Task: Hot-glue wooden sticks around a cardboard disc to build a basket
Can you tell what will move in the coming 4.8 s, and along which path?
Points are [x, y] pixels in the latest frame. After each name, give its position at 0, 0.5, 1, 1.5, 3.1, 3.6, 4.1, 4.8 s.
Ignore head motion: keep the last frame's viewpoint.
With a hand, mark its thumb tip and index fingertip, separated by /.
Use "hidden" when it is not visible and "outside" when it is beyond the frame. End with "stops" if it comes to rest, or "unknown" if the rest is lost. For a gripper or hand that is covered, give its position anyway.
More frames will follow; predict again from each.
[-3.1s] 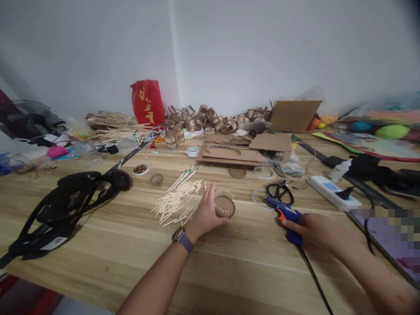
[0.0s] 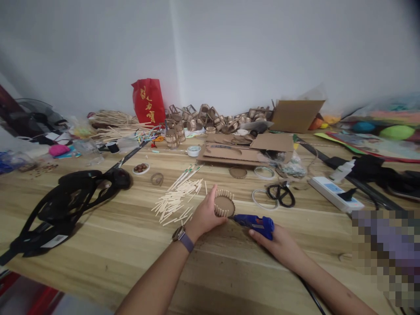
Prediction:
blue hot glue gun: [260, 225] [260, 225] [260, 225] [262, 222] hidden [294, 220] stops
short wooden stick: hidden hidden hidden hidden hidden hidden [226, 201] [231, 211]
left hand: [226, 221]/[216, 184] [226, 221]/[216, 184] [226, 221]/[216, 184] [227, 221]/[216, 184] [185, 201]/[188, 204] [187, 201]/[187, 203] [223, 208]/[221, 213] [227, 223]/[219, 184]

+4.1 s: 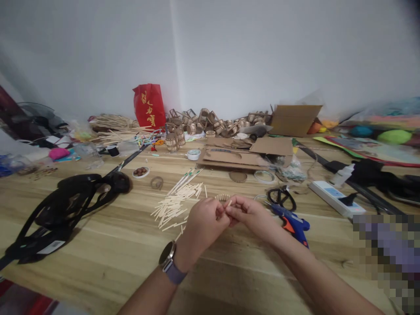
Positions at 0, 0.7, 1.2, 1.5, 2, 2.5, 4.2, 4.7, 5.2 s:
blue hot glue gun: [294, 223] [294, 223] [294, 223] [294, 223] [294, 223] [294, 223] [289, 208] [266, 226] [258, 229]
short wooden stick: [226, 206] [231, 215] [230, 216] [230, 217] [230, 217] [230, 216] hidden hidden hidden
left hand: [223, 212]/[221, 217] [227, 228]/[219, 188] [226, 224]/[214, 187] [225, 224]/[215, 188] [225, 224]/[216, 188] [227, 224]/[217, 188] [223, 221]/[212, 185] stops
right hand: [224, 207]/[226, 213] [237, 221]/[232, 226] [235, 218]/[231, 223] [233, 218]/[229, 223] [233, 218]/[228, 223] [232, 217]/[229, 224] [284, 219]/[285, 219] [253, 231]/[256, 237] [249, 234]/[244, 230]

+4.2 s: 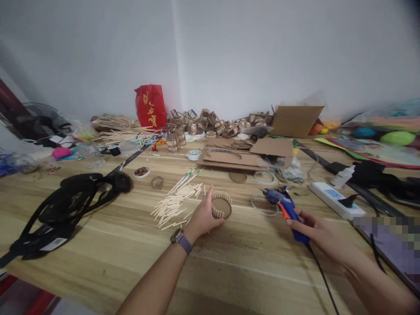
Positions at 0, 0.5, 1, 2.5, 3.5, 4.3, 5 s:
blue hot glue gun: [287, 209] [264, 227] [257, 230] [254, 229] stops
right hand: [283, 221]/[284, 220] [252, 232]/[255, 238] [247, 235]/[243, 230] [245, 235]/[238, 226] stops

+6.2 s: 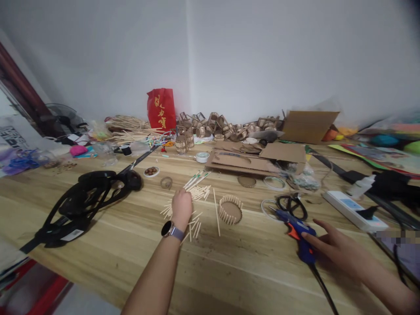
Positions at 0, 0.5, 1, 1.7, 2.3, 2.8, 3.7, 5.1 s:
blue hot glue gun: [300, 230] [300, 230] [300, 229] [300, 229] [300, 229] [300, 229] [302, 223] [267, 234]
short wooden stick: hidden [217, 191] [247, 210] [236, 218] [235, 218] [236, 219] hidden hidden
left hand: [188, 198]/[190, 201] [212, 195]/[214, 195] [235, 215]/[230, 197] [230, 227]/[222, 189] [229, 227]/[222, 189] [229, 226]/[224, 190] [230, 224]/[226, 190] [231, 224]/[221, 188]
right hand: [303, 230]/[308, 223] [266, 214]/[262, 207] [247, 212]/[245, 216] [240, 221]/[234, 225] [239, 220]/[235, 225] [239, 223]/[231, 218] [297, 232]/[305, 236] [256, 238]/[251, 236]

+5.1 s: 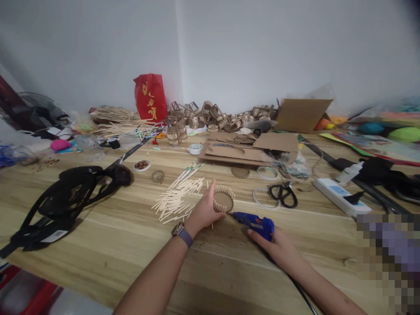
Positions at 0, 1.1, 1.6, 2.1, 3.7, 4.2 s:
blue hot glue gun: [259, 224] [256, 224] [256, 223] [255, 223] [289, 220] [289, 220]
left hand: [224, 215]/[214, 180] [224, 216]/[215, 180] [224, 216]/[215, 180] [224, 216]/[215, 180] [177, 191]/[181, 193] [182, 185]/[185, 184]

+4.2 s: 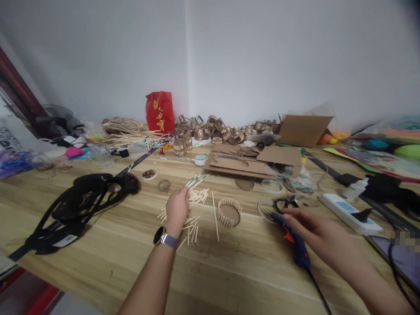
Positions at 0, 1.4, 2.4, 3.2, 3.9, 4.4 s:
blue hot glue gun: [295, 238] [295, 238] [295, 238] [294, 234] [287, 224] [275, 239]
short wooden stick: [188, 188] [236, 222] [235, 221] hidden hidden hidden
left hand: [188, 195]/[191, 195] [232, 235]/[223, 195] [230, 232]/[221, 194] stops
right hand: [284, 217]/[278, 216] [239, 225]/[235, 230] [238, 224]/[234, 228] [283, 227]/[298, 243] [283, 238]/[280, 234] [263, 242]/[267, 256]

